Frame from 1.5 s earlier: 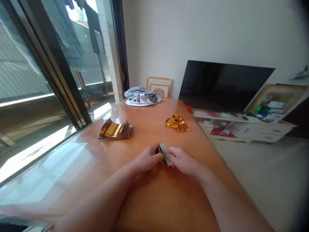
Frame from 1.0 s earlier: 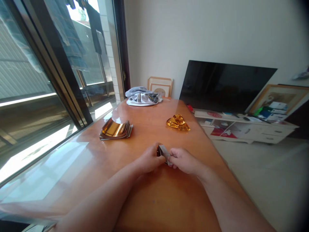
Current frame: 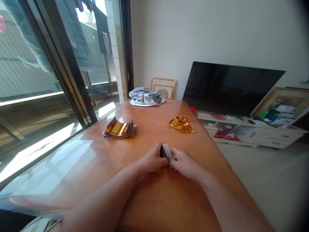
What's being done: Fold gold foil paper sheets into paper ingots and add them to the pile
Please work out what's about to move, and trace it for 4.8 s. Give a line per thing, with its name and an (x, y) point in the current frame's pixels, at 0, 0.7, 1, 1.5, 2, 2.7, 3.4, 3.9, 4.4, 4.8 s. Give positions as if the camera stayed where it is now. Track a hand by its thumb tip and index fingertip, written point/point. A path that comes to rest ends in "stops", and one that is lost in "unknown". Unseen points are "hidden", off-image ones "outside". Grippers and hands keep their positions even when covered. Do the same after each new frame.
gold foil paper sheet: (166, 152) (165, 152) (166, 150) (170, 148) (169, 148) (171, 148) (170, 151) (168, 155) (169, 156) (167, 156)
left hand: (165, 161)/(165, 153) (168, 160)/(168, 149) (169, 160)/(170, 153) (167, 148)/(171, 148) (168, 147)/(170, 148) (167, 150)/(168, 153) (170, 152)/(171, 148) (161, 158)/(166, 146) (164, 158)/(166, 154) (166, 161)/(165, 156)
right hand: (170, 162)/(166, 159) (169, 157)/(169, 160) (171, 154)/(169, 157) (174, 149)/(178, 158) (174, 149)/(176, 155) (179, 143)/(179, 150) (176, 146)/(177, 152) (174, 148)/(173, 153) (175, 146)/(174, 146) (174, 155)/(174, 157)

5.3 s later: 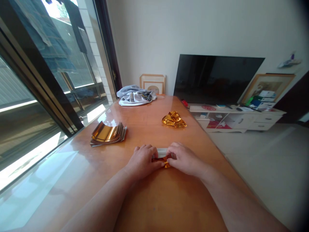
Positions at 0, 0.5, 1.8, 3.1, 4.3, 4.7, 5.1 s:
gold foil paper sheet: (163, 157) (161, 166) (162, 164) (161, 162) stops
left hand: (163, 164)/(157, 159) (153, 155)/(156, 155) (149, 159)/(154, 160) (151, 162)/(154, 161) (152, 157)/(155, 160) stops
right hand: (169, 160)/(168, 159) (176, 185)/(171, 180) (173, 160)/(172, 164) (169, 159)/(170, 159) (173, 158)/(173, 160) (173, 159)/(173, 154) (174, 158)/(173, 157)

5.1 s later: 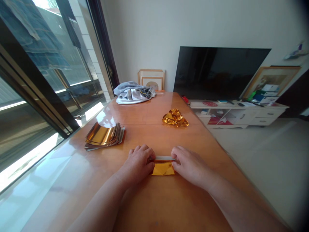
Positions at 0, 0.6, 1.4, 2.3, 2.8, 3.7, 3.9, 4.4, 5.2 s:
gold foil paper sheet: (163, 166) (163, 167) (159, 169) (162, 171) (163, 171) (165, 169) (162, 171) (155, 172) (156, 171)
left hand: (151, 163)/(153, 161) (152, 160)/(154, 160) (150, 164)/(152, 163) (149, 166)/(152, 167) (148, 167)/(155, 161) (150, 169)/(160, 172) (150, 169)/(161, 171) (151, 169)/(160, 171) (151, 169)/(158, 168)
right hand: (176, 163)/(176, 161) (174, 161)/(170, 161) (170, 164)/(166, 167) (174, 163)/(173, 165) (172, 162)/(173, 163) (175, 159)/(174, 159) (174, 165)/(170, 167) (160, 179)/(163, 180) (162, 173)/(162, 173)

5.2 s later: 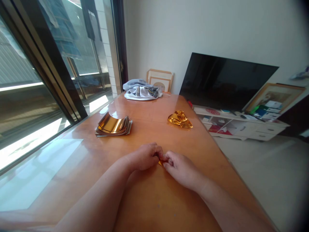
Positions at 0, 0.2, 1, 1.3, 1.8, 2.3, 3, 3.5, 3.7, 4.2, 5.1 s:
gold foil paper sheet: (160, 162) (162, 162) (171, 160) (170, 160) (167, 160) (169, 160) (168, 159) stops
left hand: (156, 160)/(162, 160) (159, 159)/(163, 161) (163, 163)/(161, 161) (164, 163)/(162, 161) (166, 165)/(162, 161) stops
right hand: (166, 164)/(166, 164) (166, 165)/(165, 165) (179, 165)/(184, 167) (176, 162)/(180, 164) (174, 160)/(169, 157) (180, 163)/(177, 164) (175, 159)/(174, 162) (170, 158)/(172, 160) (173, 162)/(171, 162) (179, 166)/(173, 167) (170, 163)/(173, 161)

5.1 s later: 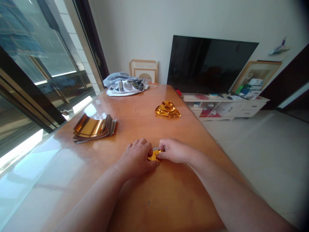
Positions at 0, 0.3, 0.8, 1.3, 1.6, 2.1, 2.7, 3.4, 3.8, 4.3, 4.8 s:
right hand: (158, 157)/(162, 154) (160, 156)/(164, 156) (158, 156)/(161, 155) (158, 155)/(160, 153) (156, 155)/(160, 153) (157, 156)/(161, 152) (157, 156)/(167, 147) (161, 152)/(167, 148) (161, 152)/(168, 149) (160, 152)/(167, 148) (163, 151)/(168, 148)

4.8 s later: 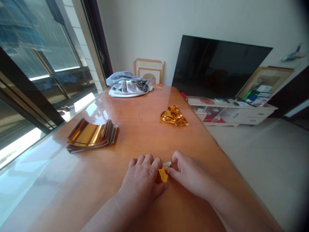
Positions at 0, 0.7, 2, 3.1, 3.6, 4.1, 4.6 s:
left hand: (163, 185)/(160, 172) (164, 184)/(162, 172) (164, 186)/(158, 170) (151, 176)/(151, 168) (154, 176)/(153, 171) (154, 173)/(155, 172) (155, 173)/(156, 173)
right hand: (170, 169)/(177, 166) (170, 167)/(176, 163) (171, 168)/(173, 166) (161, 177)/(166, 164) (160, 177)/(167, 170) stops

